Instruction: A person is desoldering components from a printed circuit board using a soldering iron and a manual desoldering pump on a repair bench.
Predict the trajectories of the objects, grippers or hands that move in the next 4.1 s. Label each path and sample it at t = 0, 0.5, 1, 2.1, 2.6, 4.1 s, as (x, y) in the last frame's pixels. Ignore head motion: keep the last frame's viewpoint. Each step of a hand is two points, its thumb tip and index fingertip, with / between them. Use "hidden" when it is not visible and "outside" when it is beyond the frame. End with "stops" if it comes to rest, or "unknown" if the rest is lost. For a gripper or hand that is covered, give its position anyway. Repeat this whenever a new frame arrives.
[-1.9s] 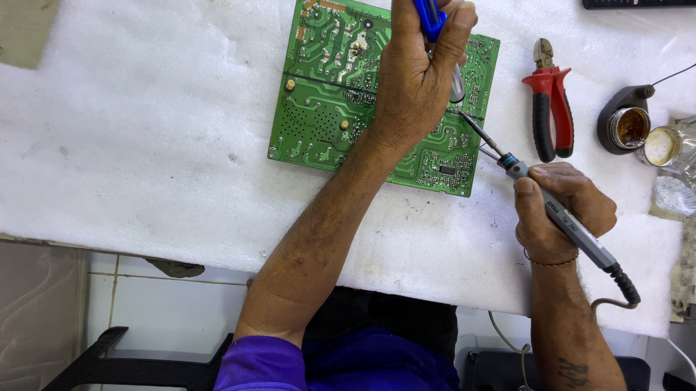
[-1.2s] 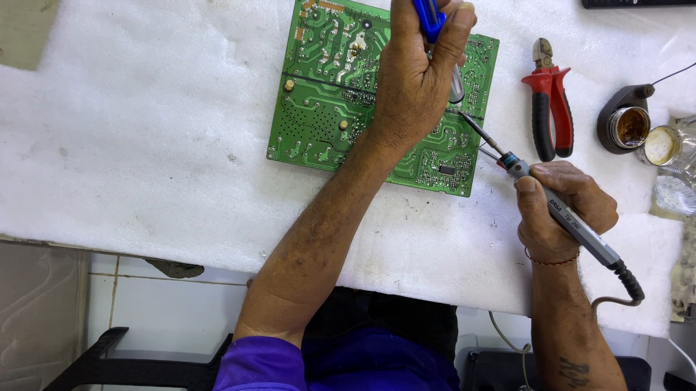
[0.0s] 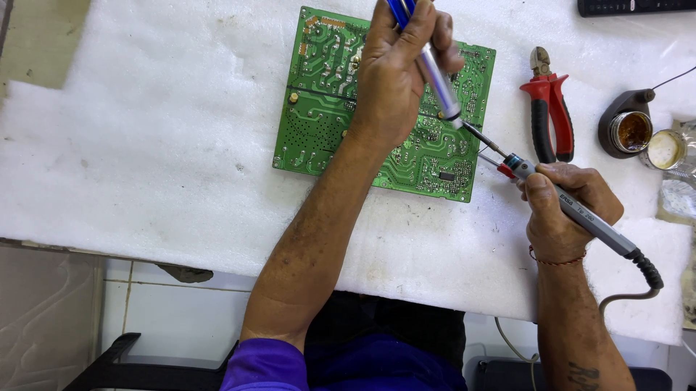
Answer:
grey soldering iron: (567, 203) (565, 205) (562, 207) (562, 208) (548, 216) (545, 212)
blue and silver desoldering pump: (422, 52) (393, 60) (431, 49) (436, 52) (433, 56) (422, 52)
left hand: (424, 11)/(432, 3) (379, 6)/(410, 39) (446, 28)/(431, 3) (462, 37)/(442, 8) (458, 35)/(439, 17) (442, 32)/(427, 12)
right hand: (535, 175)/(544, 175) (536, 177)/(546, 176) (532, 179)/(545, 178) (532, 179)/(545, 180) (517, 185)/(532, 188) (516, 183)/(532, 186)

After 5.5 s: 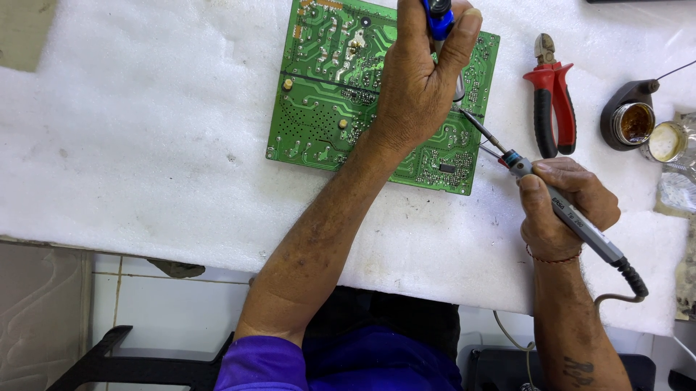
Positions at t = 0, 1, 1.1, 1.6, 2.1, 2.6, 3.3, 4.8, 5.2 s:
grey soldering iron: (560, 205) (590, 211) (592, 207) (561, 206) (556, 207) (549, 210) (549, 211) (544, 211) (549, 208)
blue and silver desoldering pump: (444, 38) (470, 42) (471, 44) (411, 24) (419, 31) (421, 32) stops
left hand: (471, 23)/outside (499, 48)/(486, 24) (500, 49)/(487, 26) (423, 2)/outside (430, 6)/outside (434, 8)/outside (436, 11)/outside (438, 12)/outside (438, 12)/outside
right hand: (531, 177)/(543, 175) (565, 180)/(570, 180) (568, 177)/(573, 177) (532, 177)/(544, 175) (527, 177)/(539, 176) (519, 178)/(530, 180) (523, 181)/(534, 179) (516, 179)/(528, 178) (519, 180)/(531, 175)

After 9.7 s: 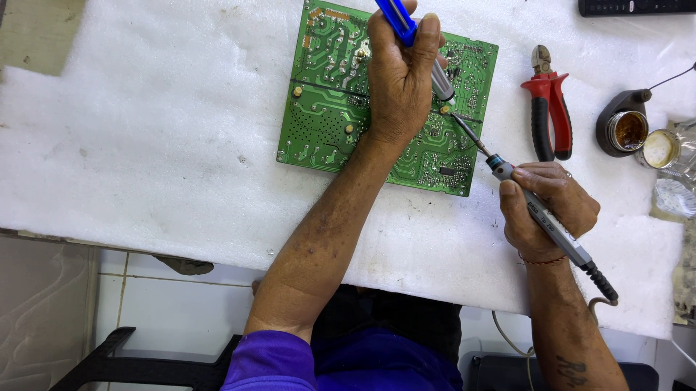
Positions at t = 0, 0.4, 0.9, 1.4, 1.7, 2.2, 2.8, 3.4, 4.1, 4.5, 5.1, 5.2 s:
grey soldering iron: (537, 210) (543, 204) (542, 207) (539, 207) (542, 206) (541, 207) (548, 204) (552, 201) (552, 202) (551, 201) (541, 205) (544, 205)
blue and silver desoldering pump: (416, 49) (417, 50) (414, 48) (415, 49) (414, 48) (415, 49) (418, 48) (393, 36) (408, 52) (453, 40) (456, 46) (459, 47)
left hand: (430, 28)/(417, 10) (430, 28)/(417, 12) (427, 27)/(415, 8) (428, 28)/(414, 10) (428, 26)/(415, 10) (429, 27)/(416, 10) (430, 26)/(420, 7) outside/(412, 5) (398, 1)/(420, 15) (485, 41)/outside (489, 47)/(473, 12) (489, 49)/(476, 17)
right hand: (507, 181)/(518, 179) (510, 173)/(521, 175) (514, 177)/(523, 180) (510, 176)/(521, 179) (512, 174)/(523, 179) (511, 175)/(521, 178) (514, 170)/(525, 173) (516, 167)/(525, 172) (518, 169)/(532, 174) (519, 168)/(531, 174) (509, 169)/(519, 174) (512, 170)/(522, 175)

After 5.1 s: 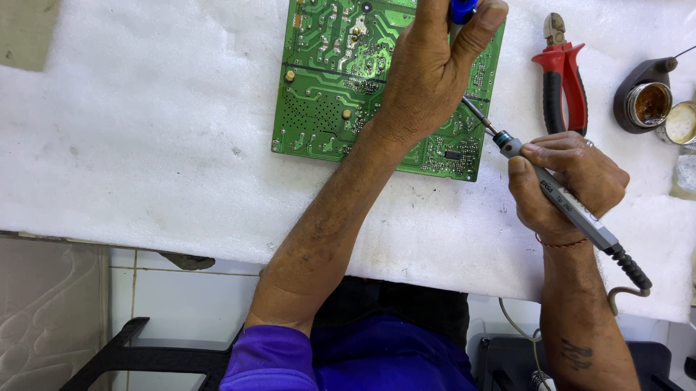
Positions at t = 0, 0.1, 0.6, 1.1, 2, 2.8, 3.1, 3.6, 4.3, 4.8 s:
grey soldering iron: (552, 190) (556, 189) (545, 197) (540, 199) (543, 197) (546, 195) stops
blue and silver desoldering pump: (459, 18) (462, 19) (462, 19) (460, 19) (460, 19) (462, 20) (463, 21) (420, 14) (436, 15) (437, 16)
left hand: (495, 18)/outside (496, 20)/outside (497, 17)/outside (496, 15)/outside (494, 15)/outside (495, 17)/outside (497, 19)/outside outside outside outside
right hand: (518, 152)/(529, 157) (521, 153)/(532, 158) (513, 160)/(523, 165) (507, 163)/(519, 167) (511, 165)/(522, 167) (515, 163)/(525, 166) stops

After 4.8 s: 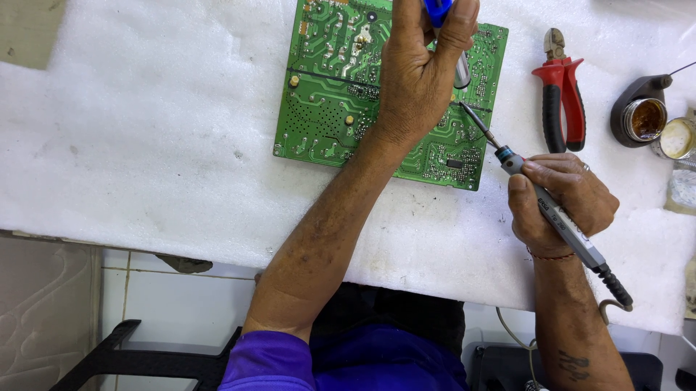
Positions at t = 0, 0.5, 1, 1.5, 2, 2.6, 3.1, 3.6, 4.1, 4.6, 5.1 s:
grey soldering iron: (548, 205) (550, 205) (544, 202) (542, 207) (545, 206) (546, 206) (547, 205) (550, 204) (552, 202) (551, 202) (580, 206)
blue and silver desoldering pump: (443, 28) (443, 28) (433, 22) (436, 22) (406, 18) (357, 30) (407, 42) (438, 25) (459, 27) (462, 29) (436, 25)
left hand: (469, 13)/outside (470, 14)/outside (450, 2)/outside (461, 1)/outside outside outside/(372, 20) outside/(432, 3) (466, 4)/outside (493, 24)/(482, 2) (499, 25)/outside (454, 7)/outside
right hand: (519, 173)/(528, 176) (521, 173)/(530, 174) (515, 171)/(525, 172) (514, 173)/(523, 177) (517, 172)/(527, 177) (518, 172)/(527, 175) (518, 172)/(529, 177) (520, 170)/(532, 173) (522, 170)/(534, 170) (523, 169)/(534, 172) (550, 173)/(563, 170)

